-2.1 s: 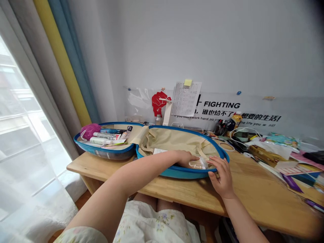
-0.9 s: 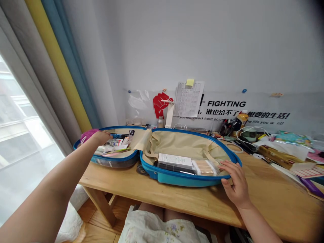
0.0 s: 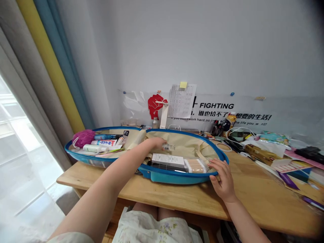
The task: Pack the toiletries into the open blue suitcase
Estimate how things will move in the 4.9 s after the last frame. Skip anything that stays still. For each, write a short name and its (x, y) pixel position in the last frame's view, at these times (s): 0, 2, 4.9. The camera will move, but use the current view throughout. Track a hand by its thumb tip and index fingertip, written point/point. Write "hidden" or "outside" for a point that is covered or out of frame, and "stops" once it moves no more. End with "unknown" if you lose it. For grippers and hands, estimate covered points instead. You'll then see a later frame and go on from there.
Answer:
slim clear bottle: (168, 146) (163, 152) (163, 152)
pale green and white bottle: (94, 148) (103, 141) (165, 147)
left hand: (166, 150)/(166, 145) (101, 142)/(102, 137) (123, 139)/(122, 136)

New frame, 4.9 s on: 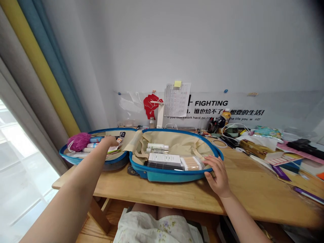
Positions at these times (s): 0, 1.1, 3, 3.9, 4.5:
small white and orange box: (115, 146) (159, 142) stops
toothpaste tube: (93, 145) (93, 145) hidden (186, 145) (182, 145)
left hand: (120, 141)/(118, 138) (160, 143)/(158, 141) unknown

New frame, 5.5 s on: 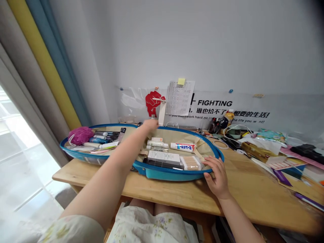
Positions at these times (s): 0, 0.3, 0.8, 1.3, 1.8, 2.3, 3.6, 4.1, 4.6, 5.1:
blue tube: (97, 140) (98, 139) (99, 138) (127, 138) (165, 138) (185, 148) (182, 152) stops
white squeeze tube: (109, 144) (109, 144) (109, 144) (109, 144) (109, 144) (109, 144) (109, 144) (111, 144) (112, 142) (160, 142)
left hand: (158, 130)/(157, 126) (115, 132)/(113, 129) (104, 142)/(105, 139) unknown

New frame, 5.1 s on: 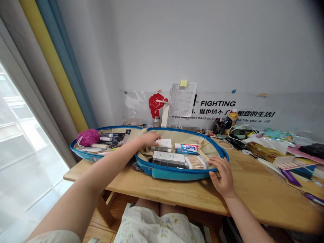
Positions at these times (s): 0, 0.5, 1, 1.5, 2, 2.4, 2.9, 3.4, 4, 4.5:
white squeeze tube: (164, 142) (162, 150) (160, 150) (160, 150) (160, 150) (160, 150) hidden hidden hidden hidden
beige cosmetic tube: (100, 146) (100, 146) (100, 146) (102, 145) (109, 134) (163, 137) (162, 145) (159, 145) stops
small white bottle with dark band: (106, 139) (106, 139) (106, 139) (106, 139) (106, 139) (106, 139) (106, 139) (106, 139) (106, 139) (111, 134)
left hand: (158, 146)/(159, 140) (158, 149)/(157, 147) (152, 132)/(154, 132) (104, 147)/(103, 144) (112, 138)/(111, 134) (162, 140)/(165, 135) (165, 149)/(165, 146) (140, 128)/(138, 124) (109, 141)/(107, 137) (114, 137)/(112, 134)

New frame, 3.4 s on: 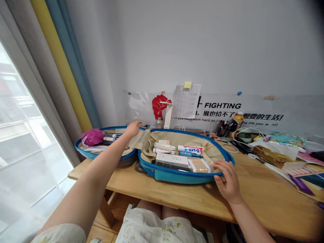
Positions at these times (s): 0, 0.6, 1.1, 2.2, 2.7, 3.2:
small white bottle with dark band: (109, 138) (109, 138) (114, 135) (158, 150) stops
left hand: (143, 129)/(141, 125) (112, 141)/(111, 138) (118, 137)/(116, 134) (163, 143)/(162, 141) (121, 136)/(119, 132) unknown

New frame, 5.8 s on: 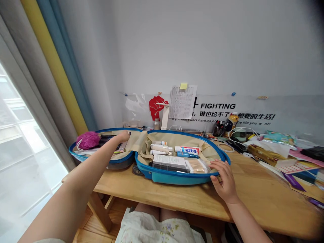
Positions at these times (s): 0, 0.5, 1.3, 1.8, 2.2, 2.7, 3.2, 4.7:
small metal grooming tool: (128, 137) (174, 147) (175, 152) (173, 150) (172, 151) (175, 151) hidden hidden
left hand: (140, 136)/(138, 134) (179, 141)/(177, 140) (178, 155)/(177, 153) (178, 145)/(176, 143) (180, 145)/(178, 144) (179, 151)/(178, 149) (178, 155)/(177, 152) (178, 152)/(177, 150)

